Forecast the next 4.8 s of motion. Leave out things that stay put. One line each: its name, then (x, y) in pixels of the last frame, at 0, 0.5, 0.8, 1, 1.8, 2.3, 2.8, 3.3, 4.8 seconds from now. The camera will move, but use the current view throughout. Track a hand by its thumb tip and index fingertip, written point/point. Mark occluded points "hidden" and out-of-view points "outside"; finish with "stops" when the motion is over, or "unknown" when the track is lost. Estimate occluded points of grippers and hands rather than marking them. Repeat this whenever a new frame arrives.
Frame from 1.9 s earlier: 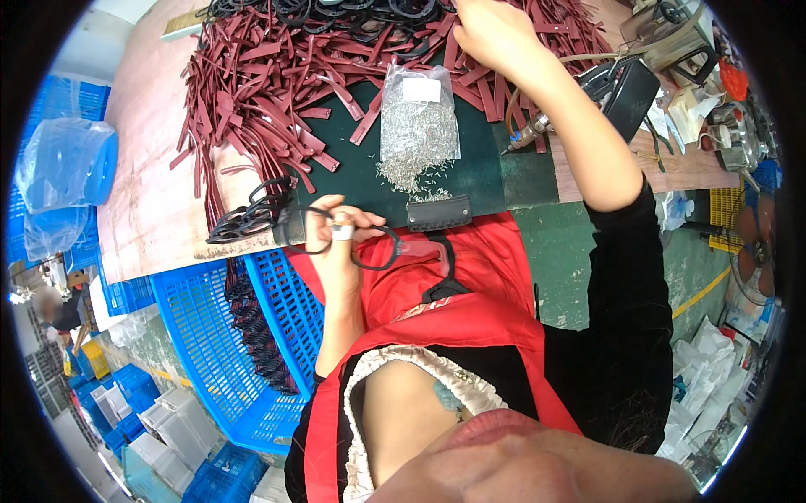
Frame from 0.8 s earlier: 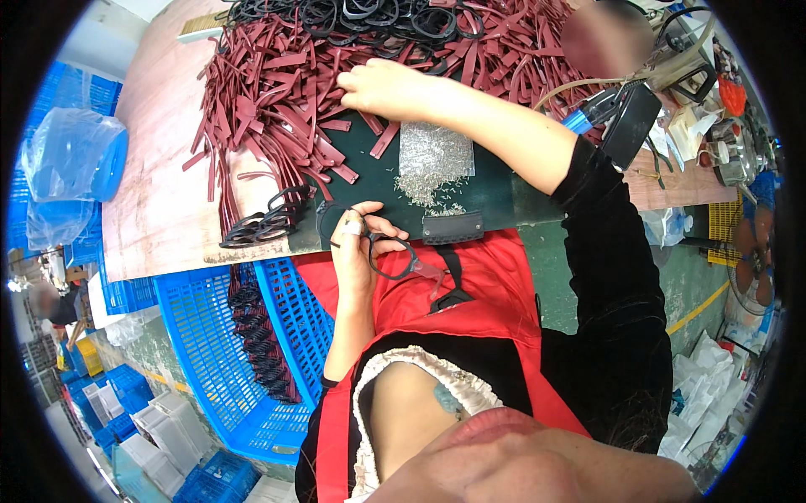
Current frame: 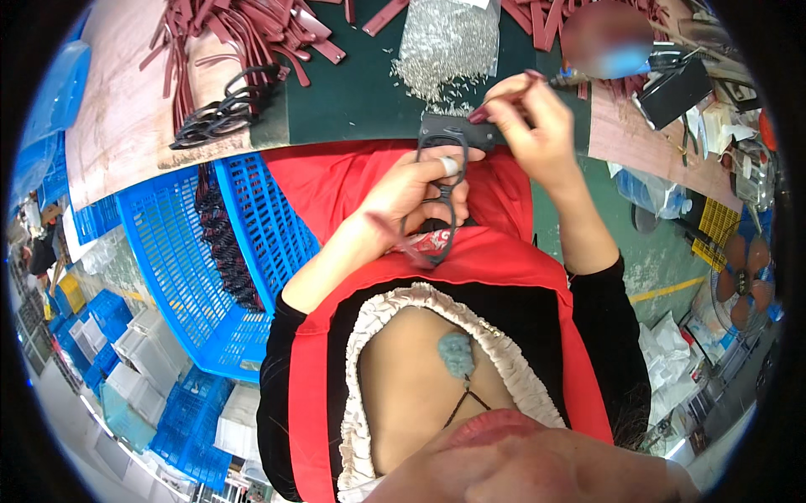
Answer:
blue and black electric screwdriver: (626, 60) (626, 60) (626, 60) (626, 60) (626, 60) (564, 44) (581, 91) (570, 81) (583, 80)
black eyeglass frame with maroon arm: (443, 194) (450, 199) (454, 200) (456, 206) (440, 186) (458, 186) (455, 180) (451, 179) (453, 187)
maroon temple arm: (506, 96) (510, 91) (480, 89) (492, 104) (413, 53) (406, 66) (408, 69) (409, 64) (409, 85)
left hand: (451, 155)/(472, 154) (460, 163)/(476, 156) (463, 160)/(477, 158) (458, 149)/(476, 155) (417, 121)/(441, 110) (439, 126)/(466, 115) (443, 122)/(476, 116) (444, 121)/(478, 122) (462, 136)/(480, 147)
right hand: (501, 92)/(503, 84) (476, 109)/(474, 103) (465, 114)/(468, 106) (472, 123)/(474, 113) (652, 71)/(651, 60) (604, 22)/outside (607, 107)/(574, 37) (602, 87)/(564, 43) (603, 65)/(588, 42)

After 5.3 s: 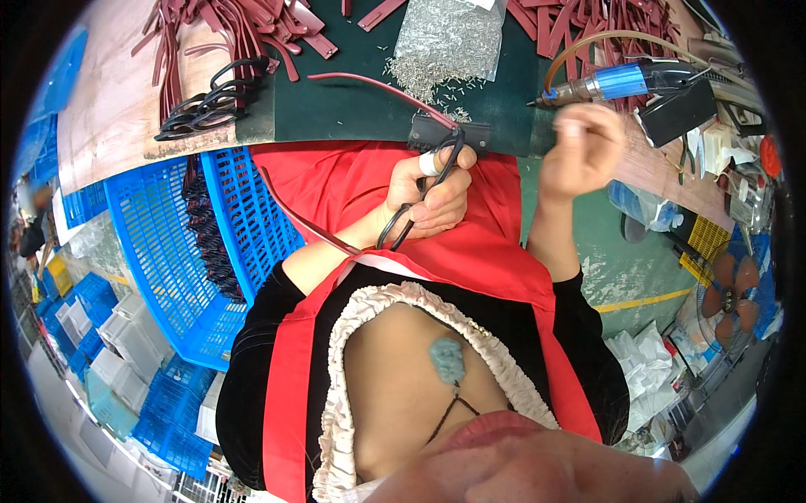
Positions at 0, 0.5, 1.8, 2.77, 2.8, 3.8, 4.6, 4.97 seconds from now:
black eyeglass frame with maroon arm: (423, 192) (406, 198) (120, 119) (114, 126) (114, 126) hidden hidden hidden
maroon temple arm: (393, 92) (417, 47) hidden hidden hidden hidden hidden hidden
black eyeglass frame: hidden hidden hidden hidden hidden (453, 100) (274, 23) (344, 92)
maroon temple arm: hidden hidden hidden hidden hidden (546, 178) (532, 115) (549, 127)
left hand: (441, 144)/(462, 159) (391, 128)/(436, 145) (102, 99)/(114, 93) unknown
right hand: (571, 112)/(582, 101) (427, 79)/(414, 72) (467, 72)/(455, 66) outside outside (503, 108)/(510, 100) (505, 112)/(492, 108) (509, 108)/(497, 101)

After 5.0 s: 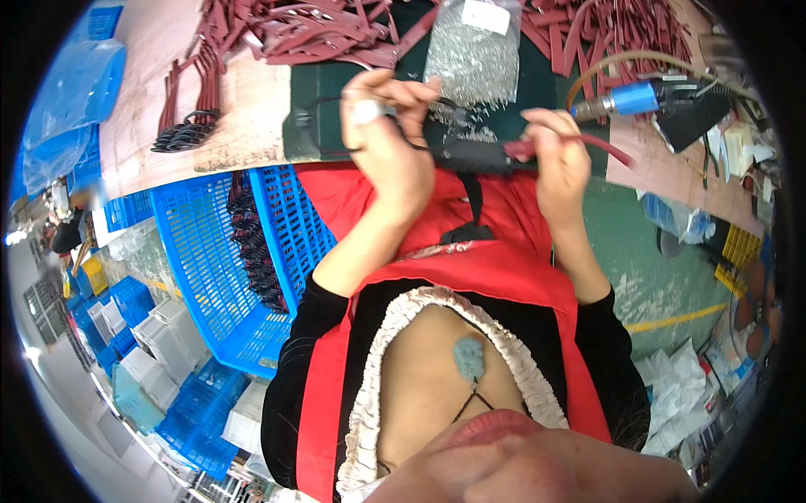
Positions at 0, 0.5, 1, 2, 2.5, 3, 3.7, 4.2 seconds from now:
blue and black electric screwdriver: (633, 98) (633, 98) (633, 98) (574, 77) (561, 100) (559, 100) (619, 99) (628, 107)
black eyeglass frame: (384, 116) (456, 191) (437, 175) (460, 208) (460, 213) (457, 216) (457, 206) (287, 153)
maroon temple arm: (569, 142) (547, 110) (437, 175) (475, 213) (474, 218) (471, 221) (471, 211) (409, 134)
left hand: (360, 92)/(380, 74) (481, 200)/(455, 166) (474, 173)/(447, 139) (477, 209)/(491, 189) (474, 213)/(484, 191) (471, 217)/(481, 193) (471, 189)/(490, 169) (293, 136)/(298, 130)
right hand: (532, 126)/(521, 121) (510, 126)/(508, 121) (489, 177)/(484, 144) (615, 43)/(591, 20) (582, 84)/(546, 37) (576, 91)/(543, 43) (625, 89)/(627, 70) (481, 74)/(475, 73)

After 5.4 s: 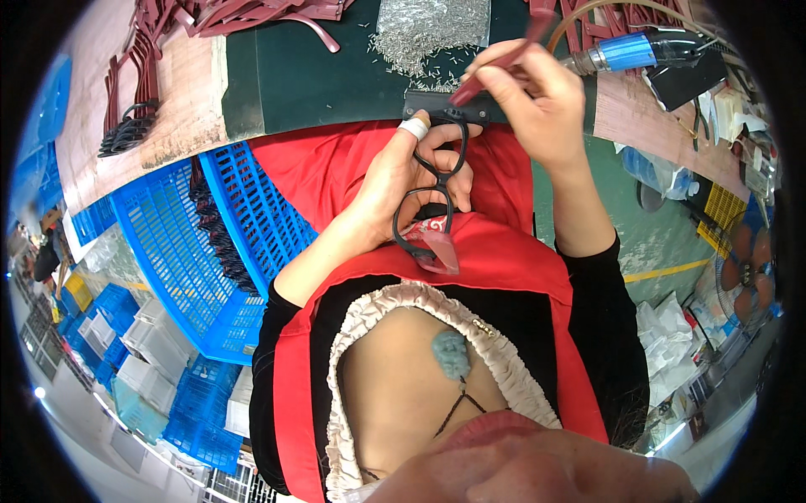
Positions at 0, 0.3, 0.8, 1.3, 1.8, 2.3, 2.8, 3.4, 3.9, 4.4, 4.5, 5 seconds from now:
blue and black electric screwdriver: (626, 52) (626, 52) (626, 52) (626, 52) (576, 33) (590, 74) (597, 49) (630, 33) stops
black eyeglass frame: (440, 181) (437, 181) (436, 185) (415, 177) (435, 178) (432, 172) (427, 170) (196, 108) (209, 99) stops
maroon temple arm: (440, 249) (407, 239) (455, 291) (289, 209) (289, 215) (291, 199) (285, 193) hidden hidden hidden hidden hidden
maroon temple arm: (504, 60) (488, 62) (482, 70) (390, 29) (388, 45) (387, 44) (389, 38) (245, 33) stops
black eyeglass frame: hidden hidden hidden hidden hidden hidden hidden hidden hidden outside (364, 22) (409, 144)
maroon temple arm: hidden hidden hidden hidden hidden hidden hidden hidden hidden (564, 117) (577, 119) (528, 72)
left hand: (414, 109)/(474, 135) (411, 107)/(473, 134) (415, 107)/(445, 92) (389, 102)/(427, 89) (413, 108)/(452, 94) (422, 102)/(467, 104) (415, 95)/(459, 95) (158, 66)/(123, 95) unknown
right hand: (484, 71)/(477, 61) (472, 71)/(472, 67) (470, 82)/(469, 69) (664, 57)/(661, 38) (633, 15)/outside (646, 117)/(589, 13) (653, 65)/(592, 13) (594, 7)/outside (687, 88)/(679, 72) (570, 94)/(549, 82) (595, 107)/(572, 86) (488, 75)/(485, 75)

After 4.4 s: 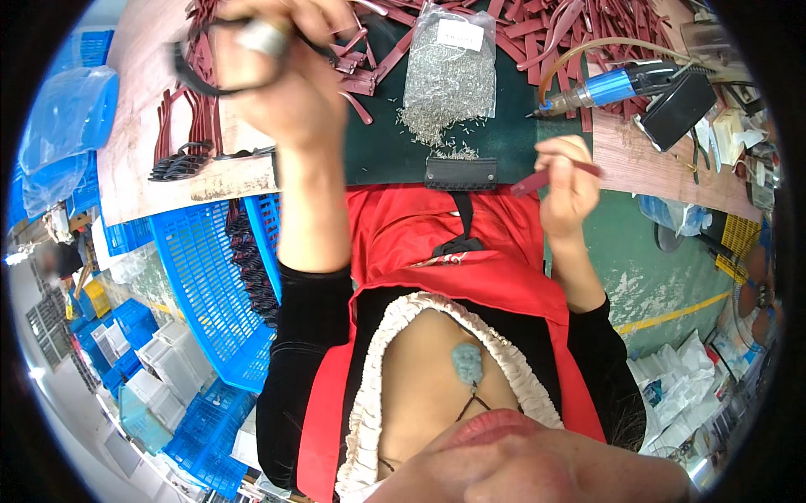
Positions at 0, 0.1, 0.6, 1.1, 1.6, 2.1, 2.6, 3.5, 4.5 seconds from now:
blue and black electric screwdriver: (609, 87) (609, 87) (609, 87) (609, 87) (601, 87) (568, 97) (523, 114) (595, 94) (612, 93)
black eyeglass frame: (258, 48) (388, 112) (427, 204) (414, 192) (438, 222) (447, 231) (446, 236) (436, 228) (352, 175)
maroon temple arm: (554, 174) (563, 175) (525, 136) (404, 187) (455, 228) (464, 233) (462, 240) (454, 230) (414, 228)
left hand: (259, 13)/outside (304, 58)/(398, 30) (454, 210)/(410, 180) (443, 188)/(429, 169) (470, 224)/(465, 202) (463, 226)/(465, 178) (469, 239)/(471, 207) (466, 224)/(470, 195) (328, 146)/(371, 127)
right hand: (558, 153)/(541, 145) (577, 163)/(558, 146) (491, 142)/(490, 141) (482, 167)/(458, 137) (648, 58)/(625, 25) (611, 66)/(570, 52) (554, 89)/(496, 50) (621, 82)/(605, 62) (403, 67)/(418, 62)

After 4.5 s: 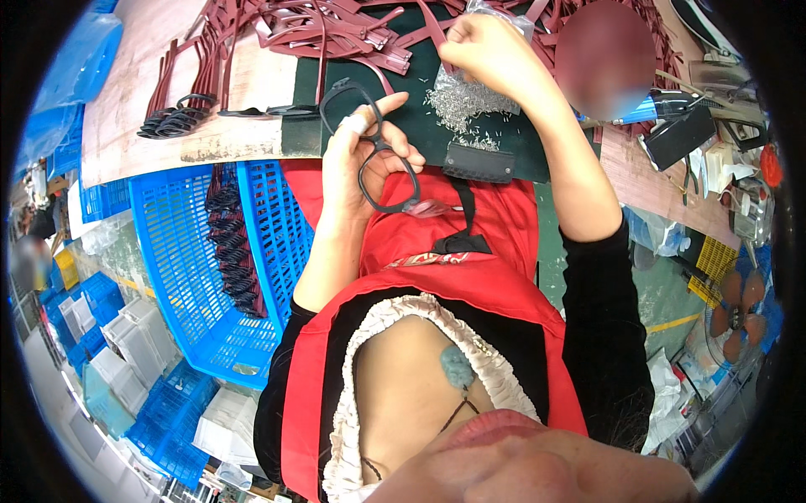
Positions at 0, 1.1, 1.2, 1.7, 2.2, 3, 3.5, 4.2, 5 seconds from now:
blue and black electric screwdriver: (636, 111) (636, 111) (636, 111) (636, 111) (623, 105) (609, 143) (599, 140) (649, 116) (649, 116)
black eyeglass frame: (374, 145) (472, 224) (473, 226) (470, 221) (467, 214) (475, 206) (468, 203) (227, 208) (287, 92)
maroon temple arm: (431, 209) (487, 274) (491, 276) (477, 307) (338, 216) (349, 199) (348, 192) (194, 125) (235, 41)
maroon temple arm: (435, 30) (509, 124) (509, 131) (515, 129) (450, 93) (459, 96) (456, 94) (305, 148) (328, 38)
left hand: (357, 109)/(400, 101) (488, 194)/(500, 186) (488, 191)/(499, 186) (475, 160)/(481, 149) (455, 151)/(490, 148) (475, 153)/(507, 156) (472, 150)/(504, 159) (183, 177)/(180, 172) (298, 55)/(295, 60)
right hand: (442, 49)/(456, 49) (497, 138)/(495, 131) (496, 143)/(496, 136) (496, 140)/(499, 127) (663, 79)/(650, 56) (643, 167)/(613, 100) (625, 147)/(596, 113) (681, 162)/(697, 163) (552, 15)/(576, 18)

